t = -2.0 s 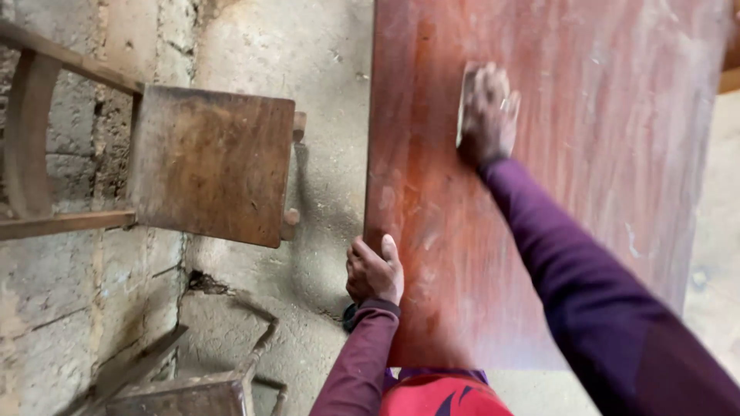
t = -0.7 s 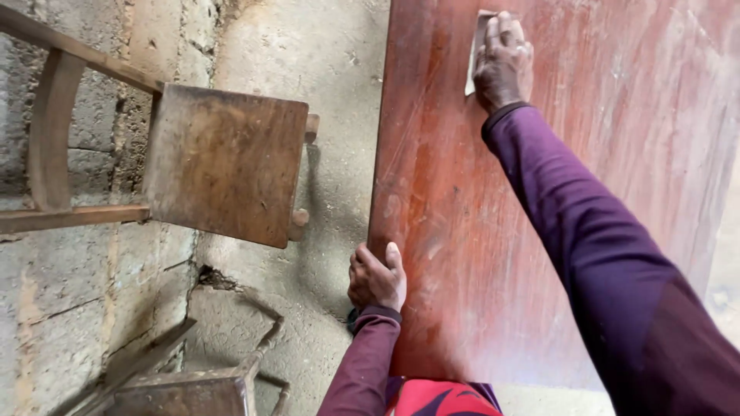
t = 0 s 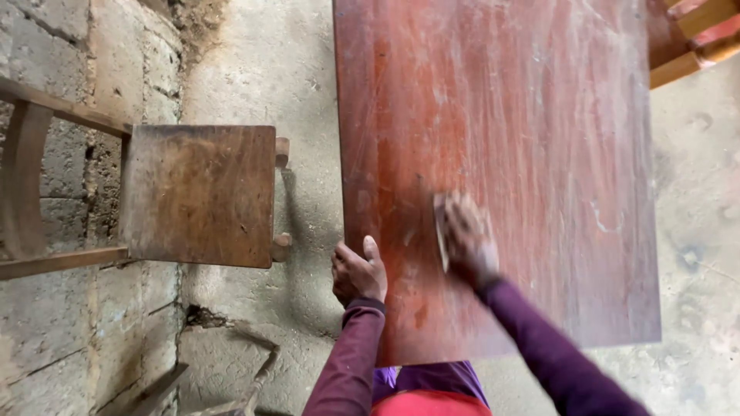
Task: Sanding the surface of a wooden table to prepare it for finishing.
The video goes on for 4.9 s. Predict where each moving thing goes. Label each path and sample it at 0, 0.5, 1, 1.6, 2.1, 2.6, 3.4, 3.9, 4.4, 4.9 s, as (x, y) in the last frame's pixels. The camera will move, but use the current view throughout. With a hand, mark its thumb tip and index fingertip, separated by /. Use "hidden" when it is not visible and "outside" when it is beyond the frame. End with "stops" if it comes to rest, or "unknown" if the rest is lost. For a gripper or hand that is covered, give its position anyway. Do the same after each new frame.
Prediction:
folded sandpaper: (453, 231) (444, 128) (460, 308) (435, 243) (453, 218) (447, 158) (424, 97) (450, 347) (415, 127) (433, 347)
right hand: (448, 230)/(443, 200) (441, 132)/(441, 101) (454, 303)/(454, 275) (432, 247)/(432, 216) (447, 222)/(447, 188) (445, 170)/(447, 135) (422, 110)/(420, 76) (440, 340)/(442, 317) (408, 139)/(407, 112) (426, 346)/(428, 322)

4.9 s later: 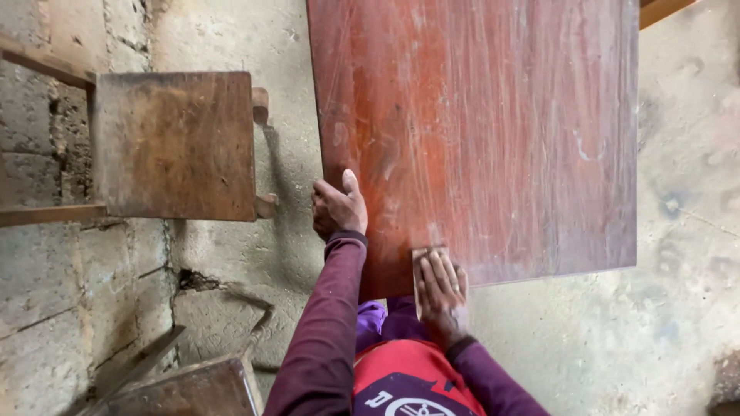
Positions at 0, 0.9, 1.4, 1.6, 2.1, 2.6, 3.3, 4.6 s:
folded sandpaper: (430, 281) (435, 269) (432, 226) (438, 292) (439, 290) (436, 251) (447, 269) (486, 231)
left hand: (348, 172)/(327, 188) (349, 175)/(327, 190) (349, 175)/(327, 189) (349, 176)/(326, 188) (350, 174)/(326, 186) (350, 175)/(327, 189) (349, 173)/(324, 184) (347, 174)/(319, 174)
right hand: (423, 281)/(425, 257) (427, 270)/(435, 242) (421, 241)/(430, 212) (428, 292)/(437, 261) (428, 287)/(429, 256) (429, 253)/(428, 227) (439, 268)/(446, 238) (476, 236)/(483, 218)

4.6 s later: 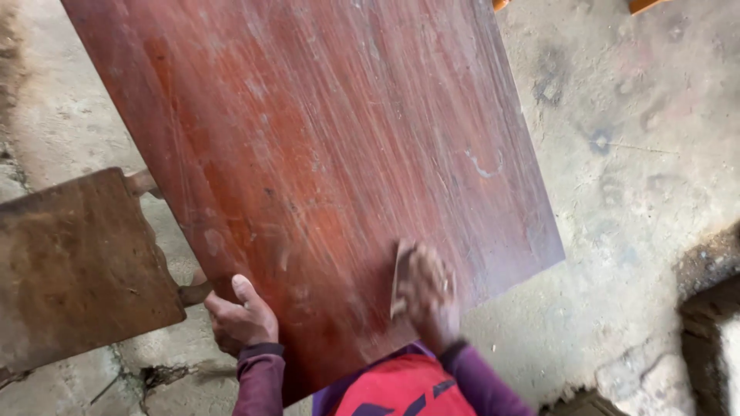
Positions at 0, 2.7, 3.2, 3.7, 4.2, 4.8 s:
folded sandpaper: (410, 281) (451, 152) (345, 80) (282, 174) (246, 192) (288, 329)
right hand: (402, 289)/(404, 268) (438, 145)/(440, 119) outside (313, 155)/(285, 138) (256, 233)/(245, 209) (307, 307)/(297, 289)

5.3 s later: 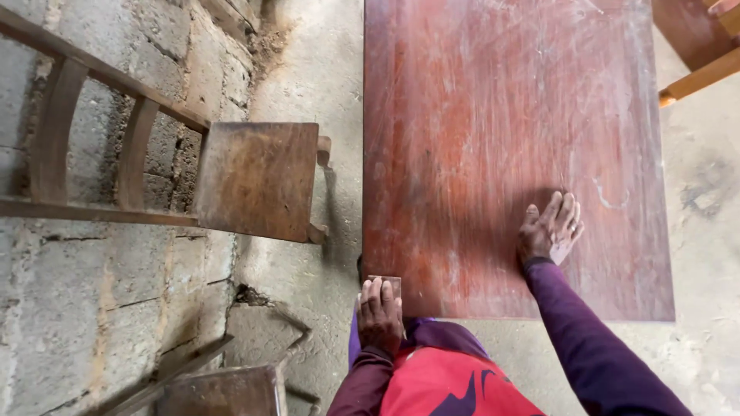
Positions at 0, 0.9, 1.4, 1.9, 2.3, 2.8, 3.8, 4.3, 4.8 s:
folded sandpaper: (384, 303) (372, 113) (375, 289) (373, 51) (373, 96) (372, 257) (397, 207) (413, 180) (413, 171)
left hand: (397, 293)/(384, 276) (380, 105)/(372, 92) (382, 279)/(373, 263) (378, 46)/(369, 30) (382, 92)/(371, 71) (382, 248)/(374, 230) (412, 198)/(408, 182) (426, 166)/(420, 153) (424, 159)/(420, 148)
right hand: (532, 207)/(559, 193) (534, 207)/(560, 193) (538, 209)/(564, 197) (538, 208)/(565, 195) (540, 212)/(565, 199) (543, 210)/(567, 199) (542, 208)/(570, 198) (540, 208)/(568, 194) (545, 210)/(574, 197)

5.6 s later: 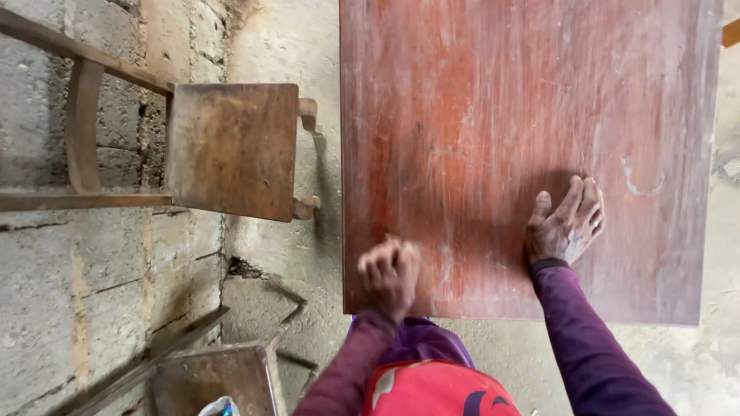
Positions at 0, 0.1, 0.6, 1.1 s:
folded sandpaper: (393, 268) (380, 198) (384, 80) (383, 255)
left hand: (407, 248)/(401, 237) (395, 181)/(388, 170) (391, 69)/(388, 57) (401, 234)/(392, 230)

